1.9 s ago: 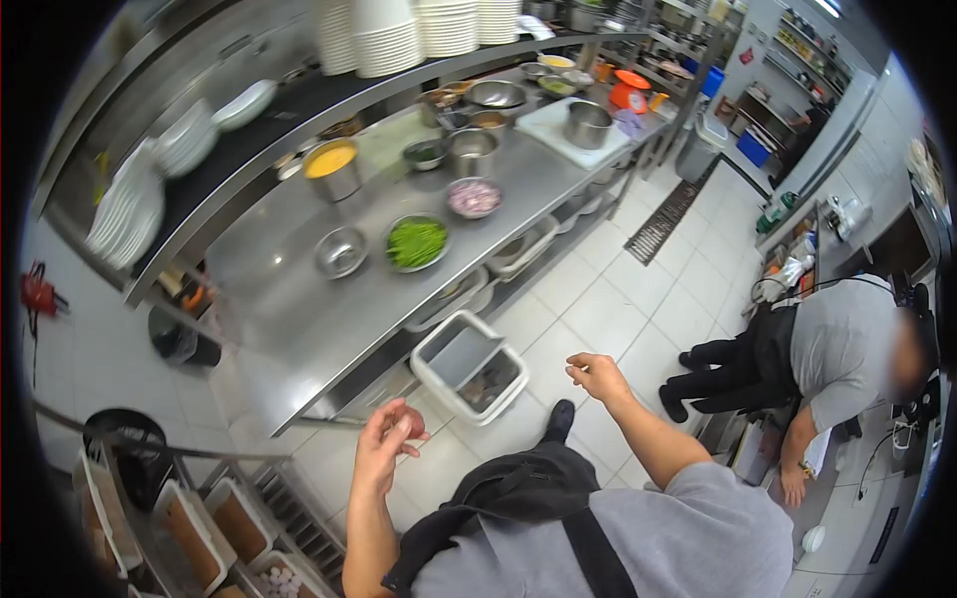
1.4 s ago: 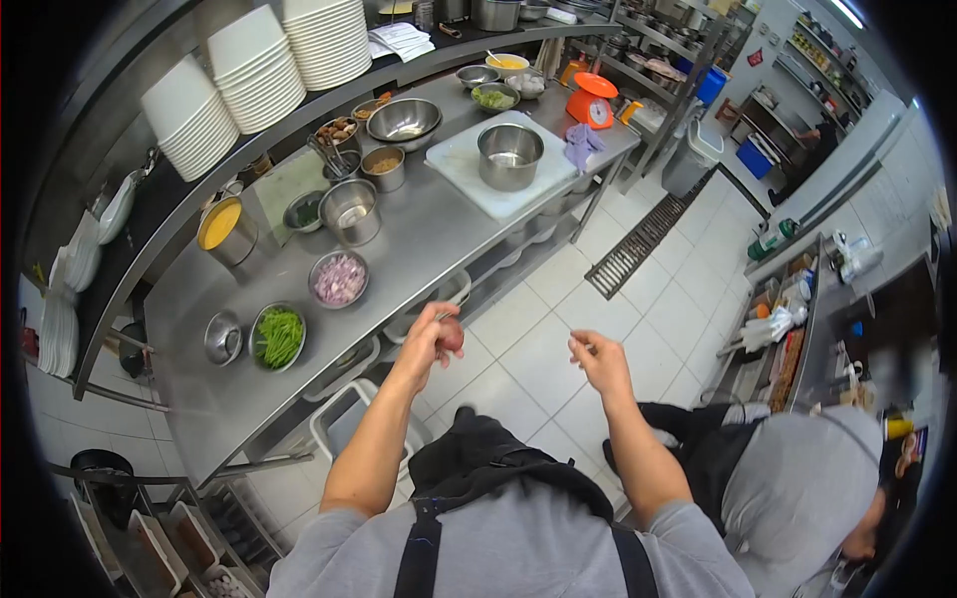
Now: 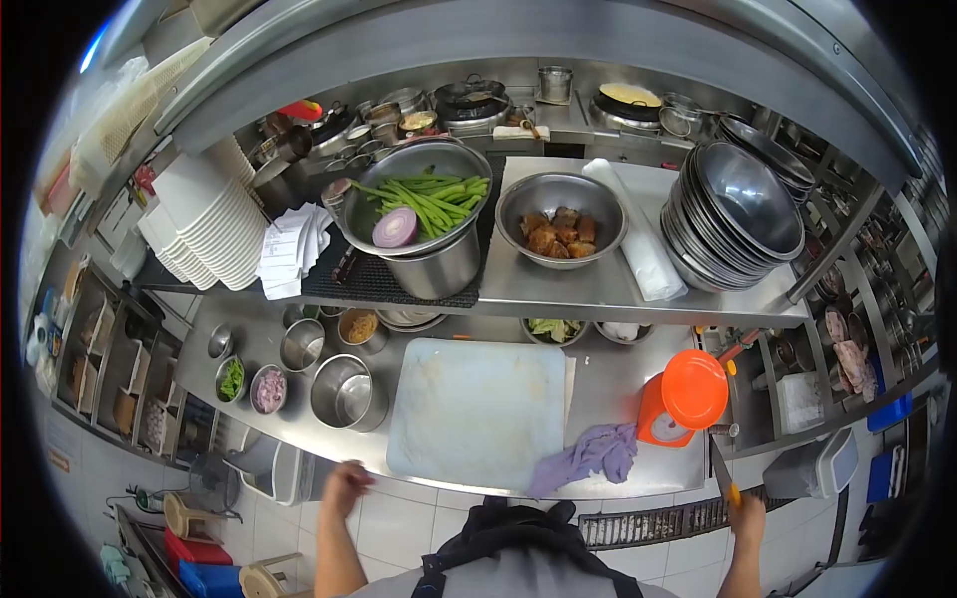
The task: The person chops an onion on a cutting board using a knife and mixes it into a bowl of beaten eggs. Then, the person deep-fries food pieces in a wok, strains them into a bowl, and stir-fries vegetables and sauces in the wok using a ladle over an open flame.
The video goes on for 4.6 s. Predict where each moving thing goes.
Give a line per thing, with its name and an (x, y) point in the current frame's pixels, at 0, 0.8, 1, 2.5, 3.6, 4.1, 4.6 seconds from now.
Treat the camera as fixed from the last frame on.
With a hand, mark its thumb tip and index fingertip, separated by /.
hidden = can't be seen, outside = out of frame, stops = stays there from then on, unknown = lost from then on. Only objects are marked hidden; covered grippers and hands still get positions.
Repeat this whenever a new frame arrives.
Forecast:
small red onion: (359, 480) (480, 434) (476, 435) (480, 435) (478, 436) (477, 445) (485, 436)
knife with yellow-orange handle: (724, 475) (490, 433) (484, 434) (488, 423) (477, 409) (470, 411) (514, 419)
left hand: (353, 464)/(360, 463) (483, 444)/(482, 428) stops
right hand: (732, 506)/(736, 506) (501, 471)/(500, 470) (500, 475)/(504, 471) (500, 453)/(495, 457) (493, 460)/(510, 433) (490, 464)/(496, 433) (502, 455)/(503, 447)

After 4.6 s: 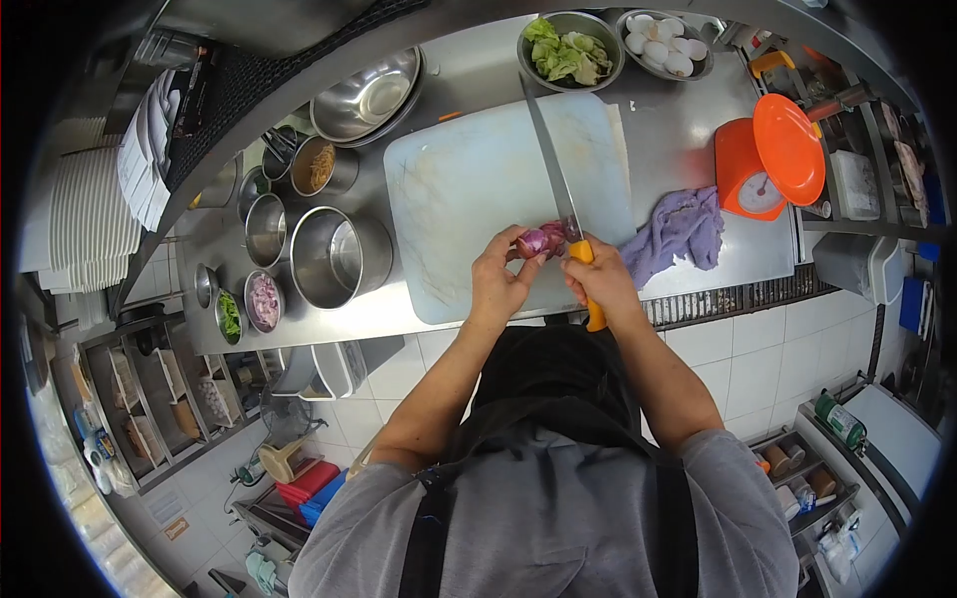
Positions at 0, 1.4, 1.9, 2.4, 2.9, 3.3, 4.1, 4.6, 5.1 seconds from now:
small red onion: (531, 242) (516, 236) (523, 231) (522, 235) (525, 239) (515, 237) (513, 222) (518, 223) (512, 234)
knife with yellow-orange handle: (565, 206) (546, 207) (539, 203) (544, 203) (540, 221) (543, 213) (571, 201) (508, 195) (492, 204)
left hand: (540, 257)/(525, 232) (525, 246)/(516, 225) (535, 246)/(518, 218) (535, 249)/(516, 227) (535, 252)/(518, 230) (529, 253)/(510, 230) (518, 229)/(509, 208) (514, 218)/(511, 212) (516, 221)/(519, 213)
right hand: (563, 265)/(560, 251) (548, 275)/(545, 232) (557, 282)/(557, 235) (549, 276)/(547, 231) (553, 283)/(552, 227) (543, 278)/(538, 241) (571, 265)/(570, 222) (563, 269)/(572, 212) (554, 270)/(547, 211)

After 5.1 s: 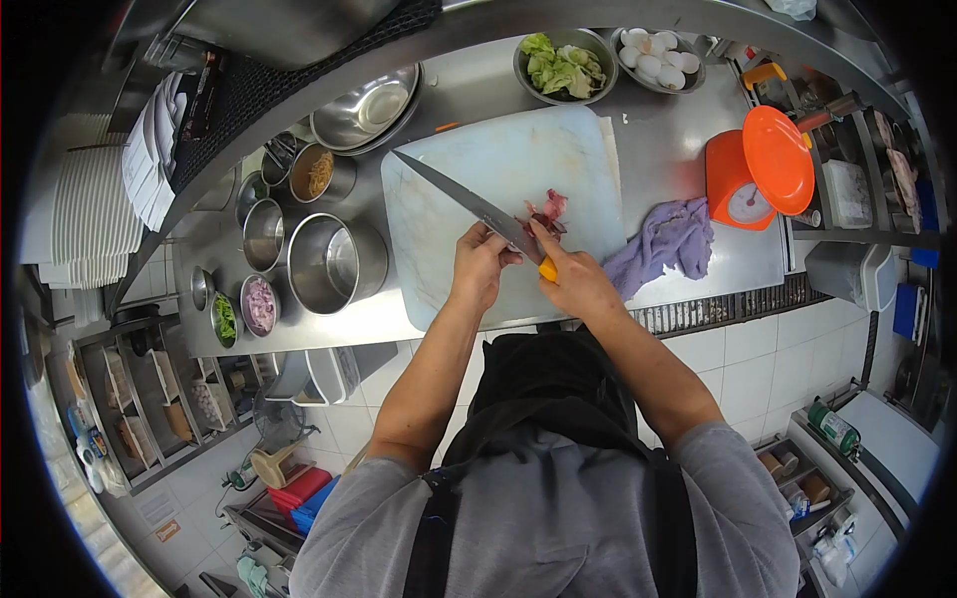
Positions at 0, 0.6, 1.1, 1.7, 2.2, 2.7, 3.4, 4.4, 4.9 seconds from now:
small red onion: (505, 244) (495, 235) (487, 235) stops
knife with yellow-orange handle: (486, 214) (537, 207) (583, 191) (557, 178) stops
steel bowl for lettuce scraps: (565, 67) (565, 67) (565, 67) (565, 67) (565, 67) (619, 85) (863, 285) (915, 323) (902, 271)
steel bowl for eggshells: (658, 60) (658, 60) (658, 60) (658, 60) (658, 60) (658, 60) (646, 72) (906, 313) (920, 304)
red onion peels: (547, 215) (547, 215) (556, 218) (616, 84) (752, 81) (752, 81) (897, 300) (920, 326) hidden
purple cloth: (664, 244) (664, 244) (664, 244) (669, 258) (688, 251) stops
left hand: (509, 231)/(512, 223) (489, 239)/(503, 217) (548, 238)/(555, 208) (588, 95)/(577, 87) (521, 77)/(516, 82) (557, 105)/(537, 88) (623, 87)/(618, 88) (880, 323)/(874, 309) (899, 299)/(899, 291)
right hand: (545, 278)/(539, 222) (551, 272)/(552, 226) (593, 255)/(605, 204) (655, 232)/(658, 198) (819, 338)/(819, 328) (842, 254)/(838, 235) (883, 282)/(883, 282) (912, 339)/(910, 342) (902, 285)/(903, 283)

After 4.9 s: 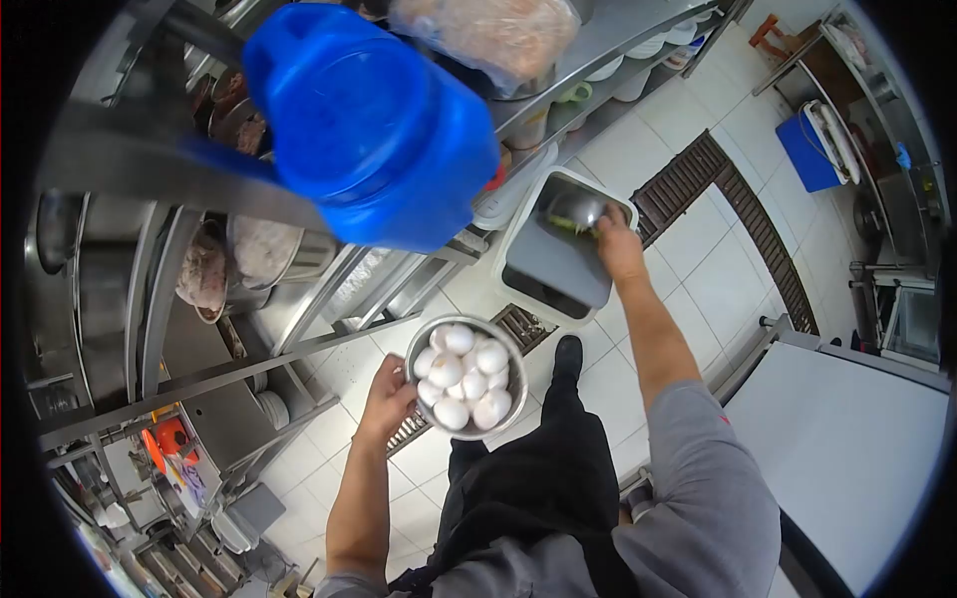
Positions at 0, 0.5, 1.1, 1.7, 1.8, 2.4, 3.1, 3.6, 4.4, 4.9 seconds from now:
steel bowl for lettuce scraps: (576, 211) (615, 199) (669, 247) (656, 240) (672, 248) (241, 484) (183, 458) (160, 445) stops
steel bowl for eggshells: (465, 377) (545, 244) (592, 205) (570, 184) (548, 187) (239, 483) (182, 458) (159, 445) stops
gray swing lid of trash bin: (556, 262) (604, 274) (579, 263) (562, 267) (562, 267) hidden hidden hidden hidden hidden
left hand: (417, 390)/(410, 372) (503, 259)/(494, 242) (576, 200)/(577, 199) (538, 201)/(530, 192) (522, 226)/(505, 207) (223, 498)/(223, 489) (171, 484)/(176, 491) (185, 372)/(189, 377) (137, 276)/(140, 279) (135, 268)/(136, 265)
right hand: (609, 232)/(611, 223) (640, 227)/(643, 224) (689, 286)/(686, 282) (688, 278)/(689, 269) (699, 290)/(698, 279) (223, 473)/(229, 474) (217, 276)/(224, 277) (47, 285)/(45, 291) (84, 235)/(85, 235) (96, 238)/(95, 236)

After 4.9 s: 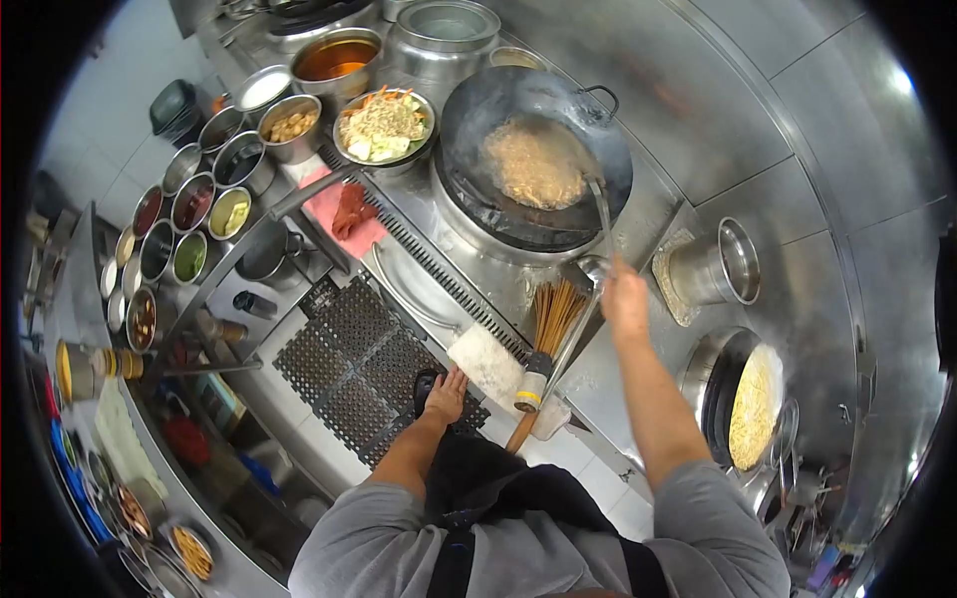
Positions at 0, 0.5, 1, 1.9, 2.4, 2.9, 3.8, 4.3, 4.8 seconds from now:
wire mesh strainer with long handle: (565, 167) (567, 166) (524, 134) (582, 145) (585, 155) (601, 145) (583, 86) (587, 157) (568, 121)
steel bowl of fried food strips: (191, 552) (191, 552) (191, 552) (191, 552) (191, 552) (198, 434) (537, 130) (513, 85) (487, 78)
left hand: (460, 397)/(466, 376) (363, 384)/(357, 356) (339, 432)/(328, 413) (345, 474)/(332, 463) (212, 557)/(218, 548) (201, 467)/(192, 459) (506, 138)/(499, 131) (478, 96)/(468, 87) (452, 88)/(443, 81)
right hand: (607, 278)/(617, 253) (603, 269)/(598, 266) (538, 247)/(533, 246) (609, 268)/(608, 255) (591, 250)/(588, 265) (599, 293)/(596, 281) (660, 278)/(666, 246) (617, 270)/(613, 266) (585, 248)/(578, 235)

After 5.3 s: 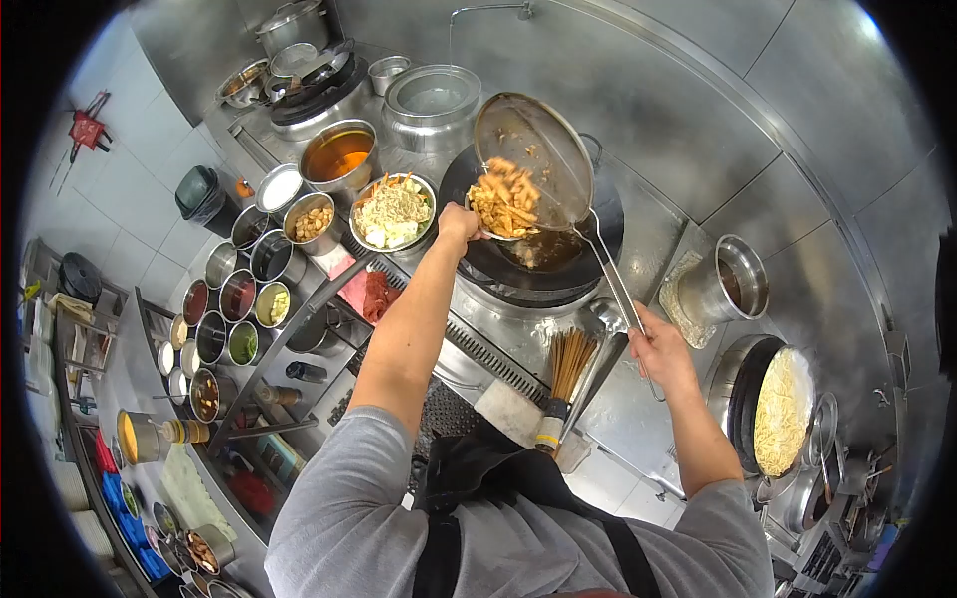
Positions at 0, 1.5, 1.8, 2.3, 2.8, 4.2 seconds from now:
wire mesh strainer with long handle: (534, 160) (562, 170) (537, 156) (600, 186) (539, 218) (710, 253)
steel bowl of fried food strips: (502, 205) (458, 199) (490, 207) (485, 205) (404, 267) (263, 597)
left hand: (473, 220)/(475, 219) (431, 210)/(428, 210) (465, 217)/(459, 216) (456, 220)/(448, 217) (369, 286)/(360, 281) (284, 592)/(288, 584)
right hand: (634, 333)/(632, 302) (614, 324)/(609, 302) (651, 326)/(649, 296) (654, 310)/(653, 293) (580, 324)/(576, 320) (689, 335)/(691, 340)

